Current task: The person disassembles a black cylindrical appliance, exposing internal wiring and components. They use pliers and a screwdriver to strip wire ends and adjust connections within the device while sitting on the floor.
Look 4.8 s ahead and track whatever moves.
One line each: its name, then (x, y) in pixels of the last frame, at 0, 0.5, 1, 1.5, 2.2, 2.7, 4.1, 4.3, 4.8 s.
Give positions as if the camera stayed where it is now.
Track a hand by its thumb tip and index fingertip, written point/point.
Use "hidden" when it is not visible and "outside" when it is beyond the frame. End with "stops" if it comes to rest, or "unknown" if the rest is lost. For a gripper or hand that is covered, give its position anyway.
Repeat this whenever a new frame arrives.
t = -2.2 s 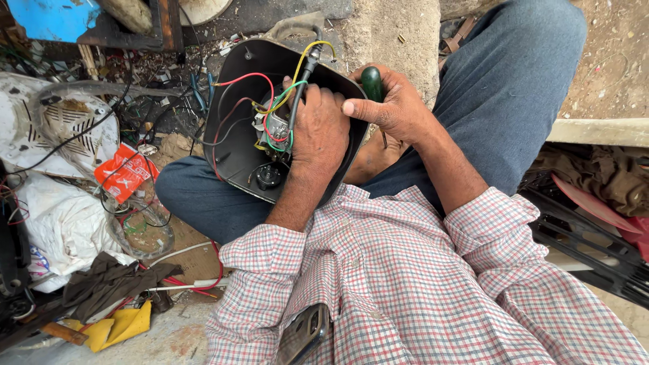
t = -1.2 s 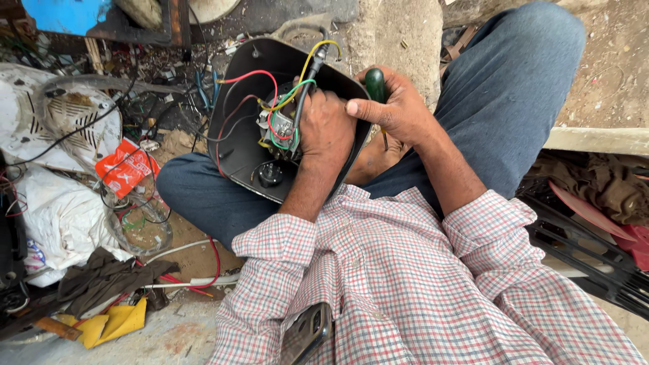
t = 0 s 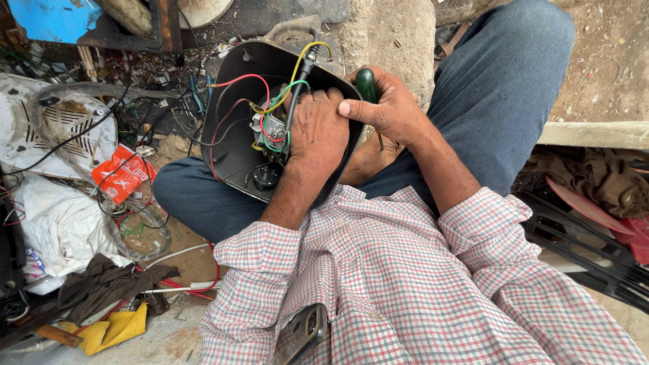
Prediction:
black appliance housing with motor and wires: (279, 126) (281, 123) (288, 130) (288, 130) (288, 130) (288, 130) (292, 129) (295, 123) (296, 123)
green-handled screwdriver: (369, 96) (375, 89) (377, 208) (381, 227) (285, 235) (253, 187) (148, 134) (150, 134) (159, 132)
small brass screw: hidden hidden (344, 205) (328, 203) (306, 199) (284, 212) hidden hidden hidden
left hand: (339, 108)/(331, 107) (335, 146)/(338, 136) (342, 216)/(330, 200) (360, 249)/(322, 190) (287, 223)/(278, 211) (264, 209)/(260, 206) (162, 138)/(167, 153) (164, 137)/(168, 150) (170, 137)/(176, 151)
right hand: (342, 109)/(345, 91) (357, 97)/(360, 75) (340, 220)/(333, 201) (371, 239)/(369, 219) (317, 205)/(311, 182) (293, 220)/(283, 203) (312, 136)/(312, 138) (311, 131)/(312, 131) (306, 128)/(307, 125)

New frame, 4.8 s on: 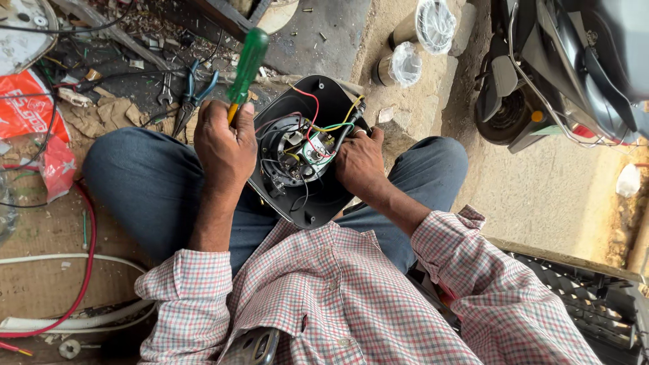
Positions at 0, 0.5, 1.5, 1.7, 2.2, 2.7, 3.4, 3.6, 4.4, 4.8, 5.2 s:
left hand: (249, 105)/(235, 119) (249, 104)/(237, 118) (251, 108)/(241, 124) (250, 108)/(242, 123) (251, 108)/(243, 125) (252, 108)/(245, 123) (250, 109)/(243, 126) (245, 109)/(238, 126) (248, 98)/(246, 111) (249, 101)/(245, 114) (249, 101)/(246, 117)
right hand: (340, 156)/(338, 155) (339, 155)/(336, 152) (340, 158)/(335, 149) (340, 158)/(335, 148) (335, 160)/(330, 149) (339, 159)/(336, 150) (340, 159)/(337, 153) (344, 164)/(342, 160) (371, 229)/(342, 170) (371, 229)/(345, 163) (373, 220)/(347, 161)

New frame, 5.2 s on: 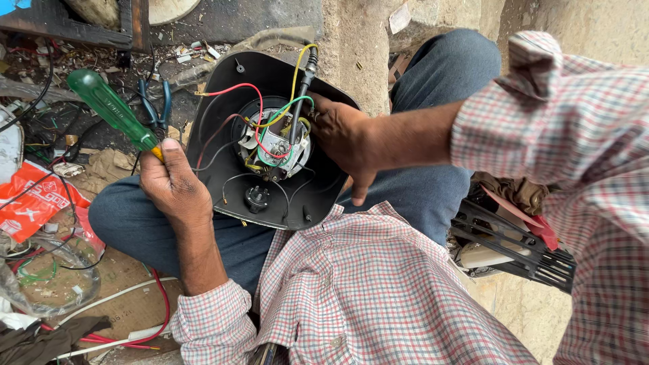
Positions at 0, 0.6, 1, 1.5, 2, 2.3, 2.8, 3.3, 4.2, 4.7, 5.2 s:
green-handled screwdriver: (144, 139) (143, 140) (143, 141) (137, 139) (290, 220) (286, 199) (129, 179) (250, 227) (175, 189) (132, 144) (126, 148)
small brass screw: hidden hidden hidden hidden (324, 187) (311, 200) (311, 195) (310, 189) (330, 134) hidden hidden
left hand: (168, 141)/(180, 152) (167, 142)/(178, 148) (167, 143)/(179, 151) (166, 142)/(176, 151) (305, 208)/(297, 196) (302, 198)/(295, 197) (168, 182)/(171, 186) (262, 224)/(256, 214) (212, 200)/(215, 195) (153, 146)/(148, 149) (153, 146)/(153, 152)
right hand: (359, 205)/(317, 140) (351, 201)/(314, 143) (351, 199)/(315, 144) (355, 175)/(361, 165) (341, 185)/(334, 175) (324, 213)/(315, 195) (318, 135)/(321, 127) (326, 196)/(321, 183) (337, 149)/(346, 142) (312, 132)/(320, 130) (309, 140)/(311, 139)

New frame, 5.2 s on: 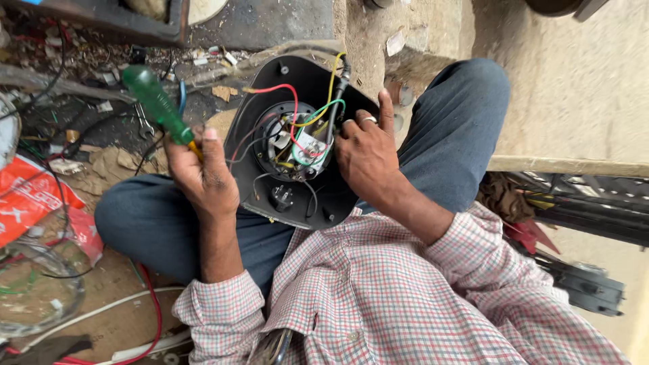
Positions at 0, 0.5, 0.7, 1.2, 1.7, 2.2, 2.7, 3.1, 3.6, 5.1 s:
black appliance housing with motor and wires: (298, 142) (306, 141) (312, 143) (313, 139) (316, 136) (318, 136) (315, 136) stops
left hand: (209, 133)/(204, 140) (226, 130)/(209, 140) (231, 131)/(212, 140) (234, 129)/(214, 140) stops
right hand: (344, 143)/(345, 142) (342, 140)/(347, 145) (336, 140)/(336, 135) (336, 144)/(337, 139) (346, 138)/(348, 136) (352, 132)/(356, 131) (349, 132)/(355, 131) (346, 137)/(350, 134) (347, 133)/(353, 135) (346, 123)/(351, 129)

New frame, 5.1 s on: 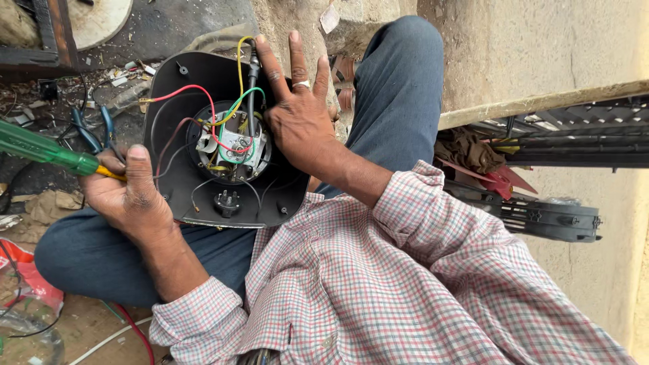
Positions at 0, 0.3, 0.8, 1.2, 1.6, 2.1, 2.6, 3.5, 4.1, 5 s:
black appliance housing with motor and wires: (229, 142) (227, 144) (221, 155) (220, 153) (221, 151) (218, 151) (220, 152) (213, 175) stops
green-handled screwdriver: (81, 163) (79, 164) (87, 168) (87, 164) (86, 164) (86, 164) (84, 168) (322, 197) (282, 159) (270, 161)
left hand: (137, 151)/(120, 171) (137, 151)/(120, 169) (143, 155)/(121, 169) (147, 152)/(125, 167) (145, 152)/(123, 165) (146, 152)/(123, 167) (144, 158)/(122, 173) (301, 206)/(283, 168) (180, 223)/(138, 211) (134, 191)/(103, 159)
right hand: (263, 118)/(273, 123) (270, 120)/(269, 119) (251, 120)/(245, 89) (243, 122)/(240, 78) (241, 121)/(238, 81) (238, 122)/(236, 79) (251, 126)/(246, 104) (334, 225)/(384, 152) (286, 165)/(292, 142) (280, 176)/(255, 147)

